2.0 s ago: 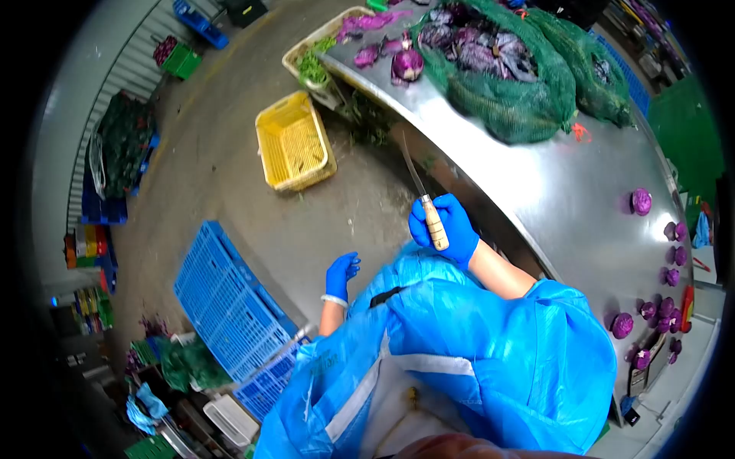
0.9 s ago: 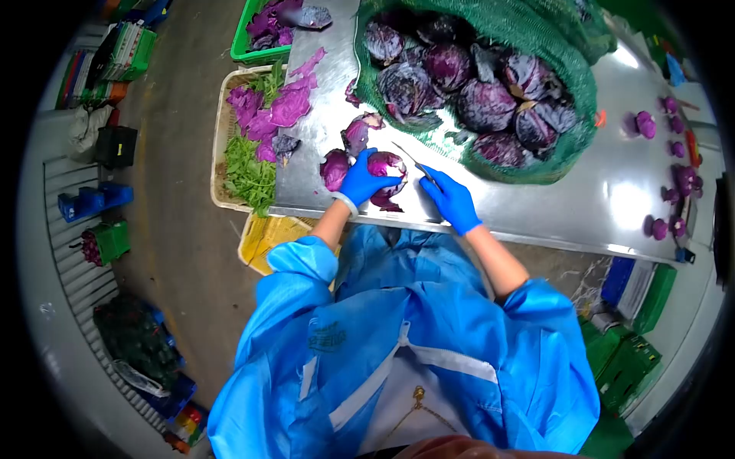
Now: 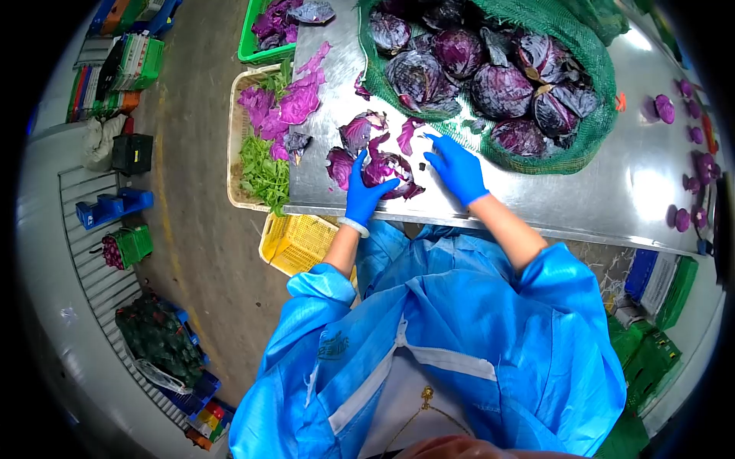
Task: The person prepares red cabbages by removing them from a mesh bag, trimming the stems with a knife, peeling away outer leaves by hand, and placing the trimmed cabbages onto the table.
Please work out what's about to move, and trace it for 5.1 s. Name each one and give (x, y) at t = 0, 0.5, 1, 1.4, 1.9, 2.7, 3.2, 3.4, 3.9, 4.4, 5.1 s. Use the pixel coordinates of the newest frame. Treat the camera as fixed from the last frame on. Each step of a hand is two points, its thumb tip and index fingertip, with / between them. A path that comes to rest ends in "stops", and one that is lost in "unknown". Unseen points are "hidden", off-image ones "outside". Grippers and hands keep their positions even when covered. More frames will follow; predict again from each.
curved knife with wooden handle: (430, 138) (404, 155) (401, 150) (397, 146) (422, 124) (408, 153) (407, 156) (413, 157) (413, 152) (396, 174) (409, 164)
red cabbage: (387, 174) (377, 187) (375, 180) (389, 168) (383, 179) (399, 185) (404, 183) (405, 183) (409, 178) (431, 179) (471, 180)
left hand: (398, 181)/(367, 153) (397, 189)/(373, 157) (402, 182)/(367, 146) (414, 181)/(377, 142) (400, 192)/(364, 159) (380, 175)/(373, 164) (380, 185)/(374, 167) (336, 156)/(331, 151) (392, 175)/(371, 164) (398, 191)/(385, 152) (393, 215)/(389, 140)
right hand: (425, 157)/(424, 135) (408, 154)/(409, 142) (404, 166)/(402, 147) (411, 162)/(404, 144) (420, 137)/(422, 125) (408, 185)/(409, 161) (409, 186)/(411, 163) (413, 188)/(414, 166) (416, 178)/(414, 164) (418, 182)/(414, 164) (424, 181)/(423, 156)

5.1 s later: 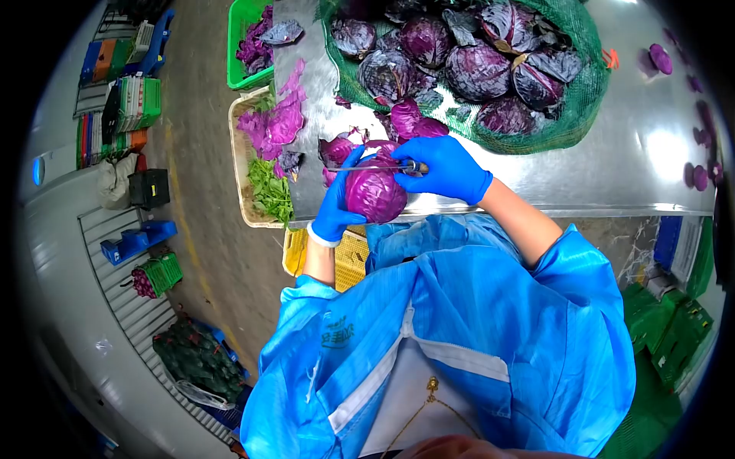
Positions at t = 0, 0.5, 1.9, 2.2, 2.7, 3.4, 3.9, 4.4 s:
curved knife with wooden handle: (381, 168) (422, 120) (393, 154) (382, 152) (392, 106) (381, 155) (375, 164) (410, 150)
red cabbage: (376, 189) (391, 194) (380, 160) (382, 156) (399, 161) (393, 171) (391, 169) (373, 170)
left hand: (371, 221)/(362, 146) (382, 229)/(357, 133) (399, 170)/(356, 147) (406, 165)/(357, 144) (417, 172)/(373, 144) (414, 185)/(382, 152) (411, 187)/(384, 150) (382, 182)/(354, 146)
right hand: (399, 182)/(394, 156) (420, 153)/(419, 145) (416, 170)/(404, 151) (413, 166)/(392, 145) (403, 123)/(398, 108) (392, 173)/(392, 155) (394, 175)/(390, 155) (396, 164)/(401, 137)

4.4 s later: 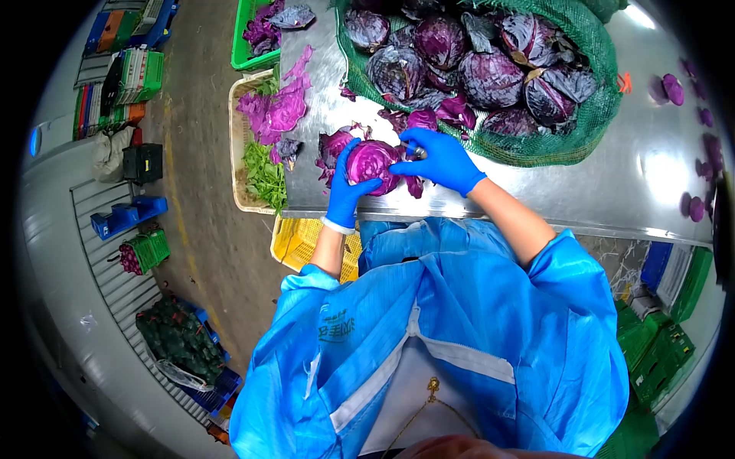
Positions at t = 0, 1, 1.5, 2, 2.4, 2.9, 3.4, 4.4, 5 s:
curved knife with wooden handle: (413, 151) (446, 121) (410, 150) (418, 161) (402, 154) (436, 124) (417, 168) (414, 157) (396, 151)
red cabbage: (373, 168) (379, 176) (389, 169) (401, 165) (407, 163) (395, 180) (393, 176) (396, 177) (395, 158)
left hand: (381, 181)/(356, 141) (369, 187)/(368, 147) (389, 187)/(371, 170) (417, 184)/(377, 141) (427, 180)/(381, 146) (414, 199)/(376, 156) (394, 189)/(372, 168) (402, 197)/(388, 151) (417, 170)/(372, 141)
right hand: (399, 165)/(405, 137) (430, 133)/(438, 118) (397, 170)/(393, 138) (425, 176)/(417, 153) (432, 171)/(412, 149) (433, 133)/(434, 119) (401, 181)/(406, 153) (407, 168)/(405, 147) (419, 165)/(406, 143)

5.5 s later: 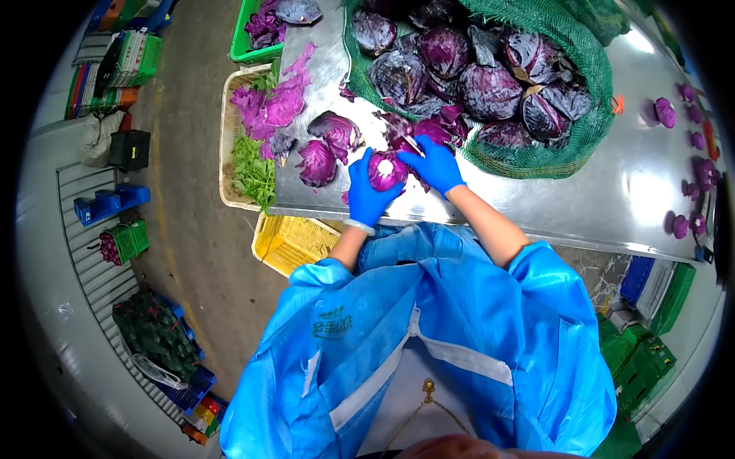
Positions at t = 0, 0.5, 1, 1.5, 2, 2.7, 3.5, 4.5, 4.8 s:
curved knife with wooden handle: (415, 146) (388, 162) (422, 135) (422, 132) (407, 161) (396, 162) (415, 124) (444, 173) (448, 173)
red cabbage: (387, 171) (389, 183) (383, 171) (378, 174) (371, 153) (388, 161) (379, 173) (419, 199) (423, 208)
left hand: (403, 189)/(371, 151) (399, 206)/(386, 149) (388, 201)/(370, 146) (367, 173)/(374, 152) (335, 157)/(366, 141) (408, 177)/(372, 144) (402, 195)/(359, 148) (402, 198)/(411, 167) (382, 173)/(386, 152)
right hand: (410, 150)/(415, 142) (396, 182)/(402, 155) (416, 165)/(424, 149) (422, 168)/(416, 159) (389, 178)/(395, 133) (413, 178)/(405, 155) (415, 146)/(423, 127) (435, 198)/(419, 178) (444, 209)/(421, 182)

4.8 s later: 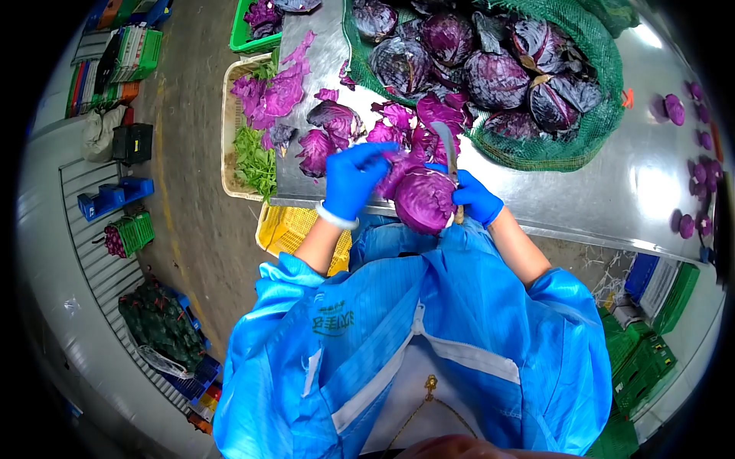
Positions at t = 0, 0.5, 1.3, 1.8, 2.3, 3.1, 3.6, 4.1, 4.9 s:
curved knife with wooden handle: (451, 164) (438, 132) (405, 168) (426, 151) (428, 157) (378, 164) (444, 157) (448, 156) (581, 238)
red cabbage: (425, 200) (405, 165) (410, 171) (412, 185) (398, 153) (395, 158) (367, 141) (351, 132) (599, 210)
pile of loose purple cabbage leaves: (381, 132) (381, 132) (381, 132) (381, 132) (381, 132) (381, 132) (381, 132) (381, 132) (322, 129)
left hand: (382, 164)/(386, 142) (415, 186)/(392, 134) (419, 201)/(395, 128) (412, 216)/(405, 133) (395, 171)/(381, 119) (364, 140)/(387, 134) (394, 159)/(380, 129) (329, 127)/(377, 107) (375, 151)/(378, 122)
right hand: (447, 202)/(423, 173) (421, 171)/(427, 135) (423, 171)/(422, 141) (434, 162)/(430, 138) (413, 173)/(414, 142) (402, 175)/(398, 142) (416, 174)/(415, 151) (425, 163)/(419, 145) (611, 220)/(604, 209)

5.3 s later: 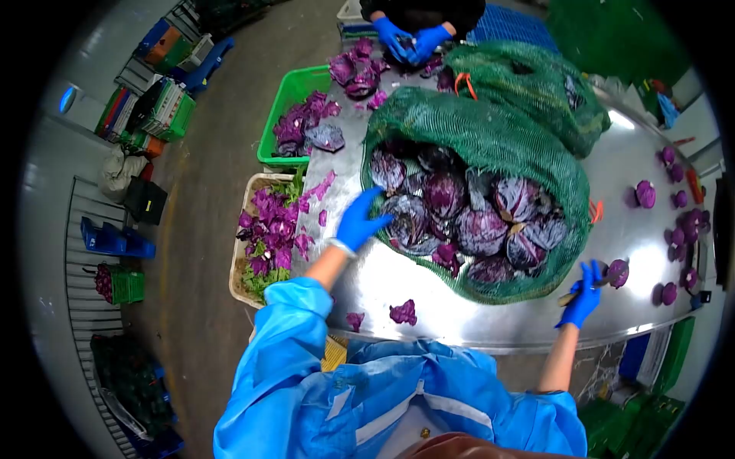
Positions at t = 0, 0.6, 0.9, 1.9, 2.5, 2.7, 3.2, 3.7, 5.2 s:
curved knife with wooden handle: (568, 298) (445, 264) (408, 261) (404, 286) (398, 274) (398, 273) (399, 267) (404, 273) hidden
red cabbage: (404, 218) (394, 223) (373, 274) (383, 284) (370, 280) (367, 284) (379, 293) stops
left hand: (386, 218)/(375, 190) (402, 237)/(382, 199) (380, 291)/(346, 265) (392, 298)/(368, 263) (373, 279)/(353, 255) (367, 288)/(349, 261) (373, 305)/(365, 270) (390, 313)/(362, 280) (382, 302)/(357, 279)
right hand: (586, 274)/(587, 265) (431, 282)/(432, 265) (396, 288)/(403, 264) (408, 302)/(409, 292) (404, 293)/(404, 286) (421, 302)/(420, 294) (393, 291)/(395, 274) (395, 278)/(399, 272) (391, 286)/(391, 275)

